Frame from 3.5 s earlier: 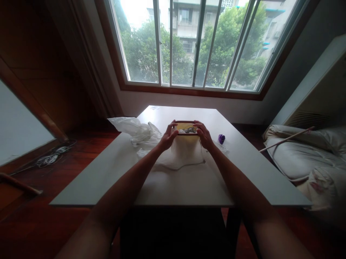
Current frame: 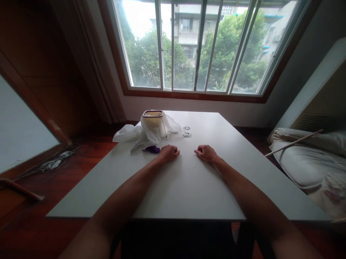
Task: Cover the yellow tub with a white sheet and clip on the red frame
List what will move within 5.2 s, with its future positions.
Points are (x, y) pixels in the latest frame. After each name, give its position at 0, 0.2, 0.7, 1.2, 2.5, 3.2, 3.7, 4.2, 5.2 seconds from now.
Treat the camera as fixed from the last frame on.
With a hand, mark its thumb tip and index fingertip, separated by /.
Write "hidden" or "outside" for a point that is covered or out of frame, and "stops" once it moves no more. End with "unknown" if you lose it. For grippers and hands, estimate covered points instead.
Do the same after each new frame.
yellow plastic tub: (153, 122) (153, 122) (153, 122) (151, 122) (192, 141) (191, 145) (192, 146) (190, 142) (189, 139)
red rim frame: (153, 114) (153, 114) (153, 114) (153, 114) (195, 140) (195, 145) (196, 146) (194, 141) (193, 137)
white plastic liner sheet: (155, 133) (155, 133) (155, 133) (164, 127) (184, 149) (183, 151) (184, 151) (183, 150) (184, 147)
left hand: (179, 152)/(175, 155) (179, 152)/(175, 155) (175, 140)/(174, 138) (167, 118)/(164, 117) (192, 154)/(188, 136) (187, 163)/(185, 132) (188, 159)/(187, 134) (186, 155)/(183, 130) (188, 152)/(181, 129)
right hand: (195, 152)/(198, 153) (196, 152)/(198, 154) (196, 153)/(198, 153) (196, 153)/(197, 154) (201, 140)/(200, 147) (202, 142)/(201, 148) (202, 142)/(200, 146) (200, 142)/(200, 142) (189, 152)/(191, 152)

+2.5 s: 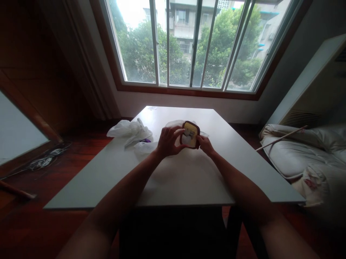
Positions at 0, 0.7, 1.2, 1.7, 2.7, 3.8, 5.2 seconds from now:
left hand: (187, 147)/(184, 130) (182, 156)/(181, 126) (183, 152)/(183, 129) (182, 149)/(179, 125) (184, 146)/(177, 124) (182, 144)/(175, 124) (183, 148)/(174, 124)
right hand: (196, 134)/(195, 141) (197, 137)/(196, 142) (196, 136)/(195, 140) (195, 136)/(195, 137) (184, 146)/(186, 146) (189, 142)/(190, 143) (193, 140)/(195, 142)

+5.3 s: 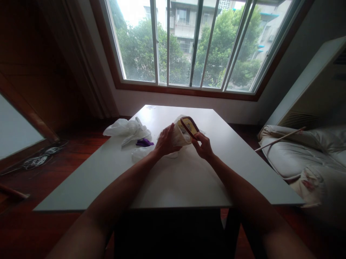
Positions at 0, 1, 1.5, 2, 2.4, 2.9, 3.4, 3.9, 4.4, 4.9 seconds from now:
red rim frame: (190, 128) (215, 127) (230, 140) (236, 145) (241, 148) stops
white plastic liner sheet: (178, 139) (179, 139) (178, 139) (178, 139) (179, 140) (181, 143) (184, 145) (183, 145) (175, 133) (191, 125)
left hand: (181, 147)/(172, 123) (179, 145)/(172, 122) (179, 145)/(171, 123) (179, 145)/(171, 122) (180, 146)/(171, 123) (182, 148)/(173, 123) (180, 141)/(173, 128) (175, 142)/(170, 140) (161, 124)/(162, 125) (182, 139)/(184, 127)
right hand: (192, 140)/(195, 142) (213, 130)/(214, 134) (217, 141)/(221, 143) unknown

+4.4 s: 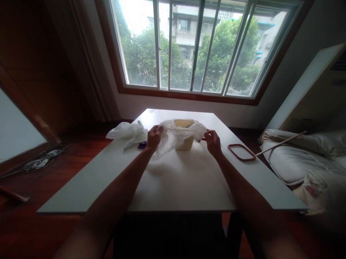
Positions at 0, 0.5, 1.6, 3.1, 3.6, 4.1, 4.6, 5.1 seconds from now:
yellow plastic tub: (184, 135) (184, 135) (183, 136) hidden (180, 135) (183, 138) (185, 142) (188, 143)
white plastic liner sheet: (177, 136) (192, 129) (186, 147) (189, 149) (189, 146) (204, 140) (199, 131) (209, 145)
left hand: (163, 127)/(163, 129) (183, 142)/(186, 131) (179, 151)/(175, 136) unknown
right hand: (205, 133)/(206, 134) (192, 144)/(193, 145) (195, 140)/(198, 132) (192, 139)/(195, 133) (191, 141)/(194, 136) (215, 135)/(217, 132) (189, 145)/(189, 136) (216, 133)/(217, 134)

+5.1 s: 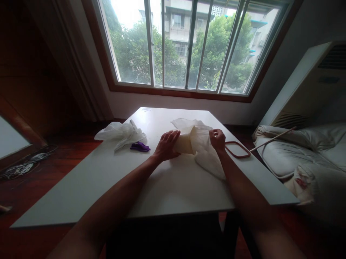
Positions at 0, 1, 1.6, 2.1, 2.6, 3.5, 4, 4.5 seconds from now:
yellow plastic tub: (183, 142) (178, 137) (161, 129) (179, 139) (181, 139) (169, 130) (161, 129) (162, 128)
white plastic liner sheet: (204, 144) (204, 153) (182, 142) (190, 155) (194, 154) (190, 148) (189, 144) (189, 136)
left hand: (180, 153)/(180, 132) (175, 149)/(171, 127) (168, 141)/(150, 123) (176, 149)/(175, 130) (177, 151)/(174, 130) (171, 143)/(155, 123) (165, 136)/(148, 127) (185, 149)/(180, 131)
right hand: (211, 131)/(212, 132) (198, 145)/(199, 140) (212, 133)/(213, 131) (183, 154)/(194, 127) (195, 145)/(193, 140) unknown

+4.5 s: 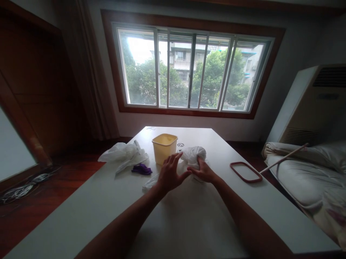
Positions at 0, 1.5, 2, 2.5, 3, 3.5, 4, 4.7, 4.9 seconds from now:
white plastic liner sheet: (192, 158) (196, 166) (192, 159) (191, 159) (190, 162) (184, 168) (189, 170) stops
left hand: (189, 173)/(183, 153) (172, 169)/(172, 170) (182, 167)/(179, 175) (186, 168)/(185, 179) (177, 160)/(180, 166) (188, 177)/(188, 168) (185, 177)/(185, 174) (184, 178)/(185, 175) (187, 179)/(187, 176)
right hand: (188, 168)/(189, 155) (208, 181)/(206, 175) (210, 160)/(208, 158) (203, 153)/(197, 167) (201, 168)/(203, 166) unknown

